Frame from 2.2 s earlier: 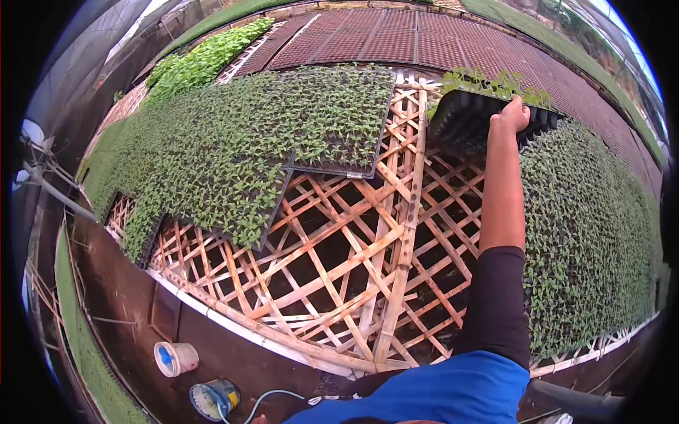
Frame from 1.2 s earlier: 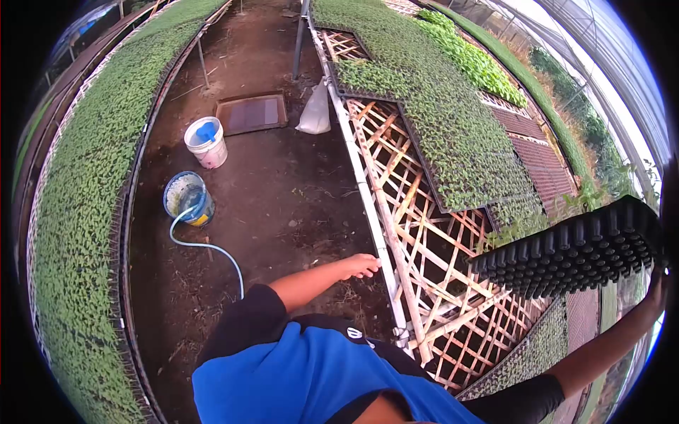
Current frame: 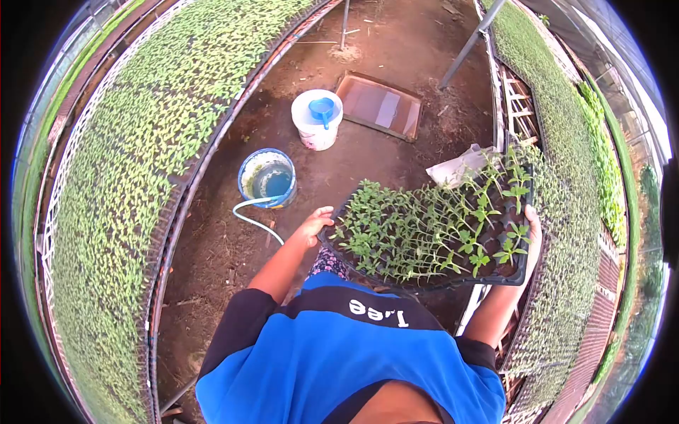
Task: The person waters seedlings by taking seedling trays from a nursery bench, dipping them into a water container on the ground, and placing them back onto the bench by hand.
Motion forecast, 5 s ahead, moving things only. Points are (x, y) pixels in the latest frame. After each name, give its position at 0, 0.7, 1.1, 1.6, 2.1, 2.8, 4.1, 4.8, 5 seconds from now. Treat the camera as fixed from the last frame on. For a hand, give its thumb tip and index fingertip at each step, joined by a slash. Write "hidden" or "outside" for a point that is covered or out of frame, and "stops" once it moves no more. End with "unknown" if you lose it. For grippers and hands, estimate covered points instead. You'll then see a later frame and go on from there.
black seedling tray: (430, 231) (416, 85) (397, 80) (380, 93) (378, 102) stops
left hand: (332, 222)/(332, 209) (371, 83)/(365, 84) (370, 71)/(365, 70) (351, 82)/(349, 82) (341, 90)/(339, 90) (345, 82)/(341, 84) (302, 113)/(298, 115) (334, 81)/(334, 83) (378, 81)/(377, 84)
right hand: (529, 208)/(518, 200) (457, 68)/(460, 69) (425, 81)/(428, 82) (412, 100)/(415, 102) (423, 122)/(424, 124) (392, 58)/(391, 59) (405, 80)/(404, 81) (405, 85)/(404, 86) (437, 124)/(439, 128)

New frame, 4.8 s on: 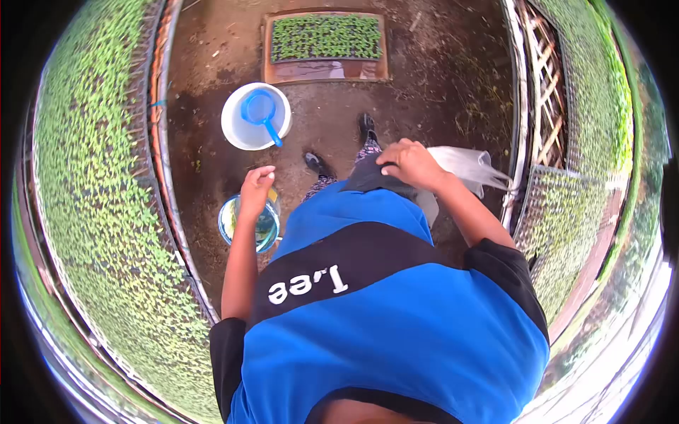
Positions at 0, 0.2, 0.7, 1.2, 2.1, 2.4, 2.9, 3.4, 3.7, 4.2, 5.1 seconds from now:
black seedling tray: (326, 38) (326, 38) (326, 38) (326, 38) (326, 38) (326, 38) (326, 38) (326, 38) (323, 39) (331, 19) (427, 50)
left hand: (272, 178)/(272, 172) (346, 178)/(345, 173) (375, 174)/(370, 168) (411, 187)/(407, 182) (273, 244)/(279, 245) (307, 195)/(306, 199) (281, 63)/(277, 66) (273, 34)/(271, 39) (271, 42)/(270, 46) (293, 21)/(288, 23) outside
right hand: (393, 171)/(392, 166) (445, 207)/(446, 207) (423, 236)/(427, 242) (416, 272)/(416, 276) (301, 125)/(295, 115) (351, 101)/(345, 94) (379, 36)/(379, 36) (387, 39)/(387, 39) (381, 40)/(380, 40) (369, 25)/(374, 26) (460, 99)/(460, 103)

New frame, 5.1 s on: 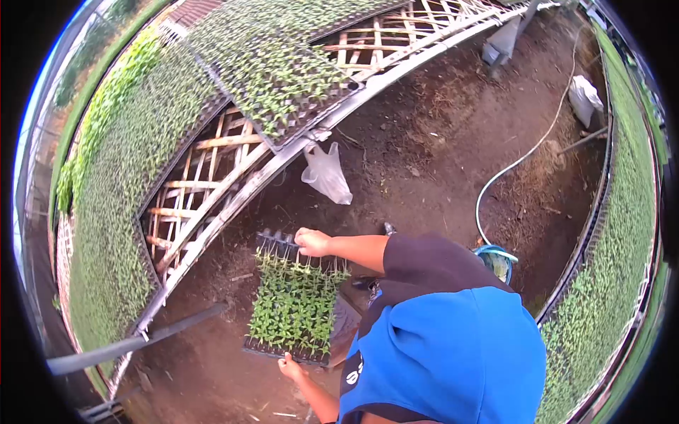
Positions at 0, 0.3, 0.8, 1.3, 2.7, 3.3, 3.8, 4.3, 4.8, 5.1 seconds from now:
black seedling tray: (295, 300) (389, 207) (533, 106) (531, 15) outside outside outside stops
left hand: (288, 352)/(289, 359) (344, 262)/(341, 270) (492, 86)/(486, 86) (492, 1)/(488, 1) outside outside (479, 30)/(475, 34) (469, 25)/(464, 28) (474, 32)/(471, 38) (503, 81)/(502, 90)
right hand: (304, 251)/(305, 247) (436, 171)/(441, 168) (567, 128)/(569, 131) (574, 46)/(576, 49) (486, 16)/(485, 16) (485, 19)/(483, 23) (497, 12)/(494, 14) (493, 14)/(492, 15) (506, 4)/(502, 5) (509, 4)/(509, 4)

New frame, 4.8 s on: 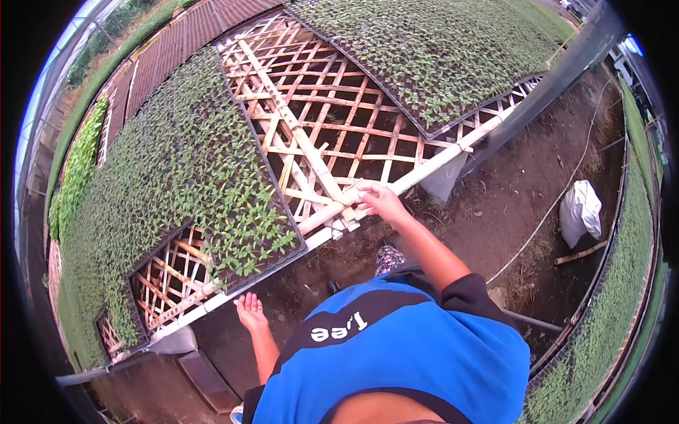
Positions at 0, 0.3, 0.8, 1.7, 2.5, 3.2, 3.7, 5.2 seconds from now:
black seedling tray: (420, 90) (420, 90) (420, 71) outside outside outside outside (195, 395)
left hand: (236, 300)/(244, 296) (293, 341)/(302, 340) (327, 353)/(339, 343) (346, 375)/(356, 362) outside outside outside (224, 409)/(226, 409)
right hand: (366, 195)/(363, 191) (454, 122)/(453, 122) (453, 86)/(458, 90) outside (97, 355)/(85, 332) (141, 418)/(147, 416) (139, 403)/(139, 397) (184, 361)/(184, 359)

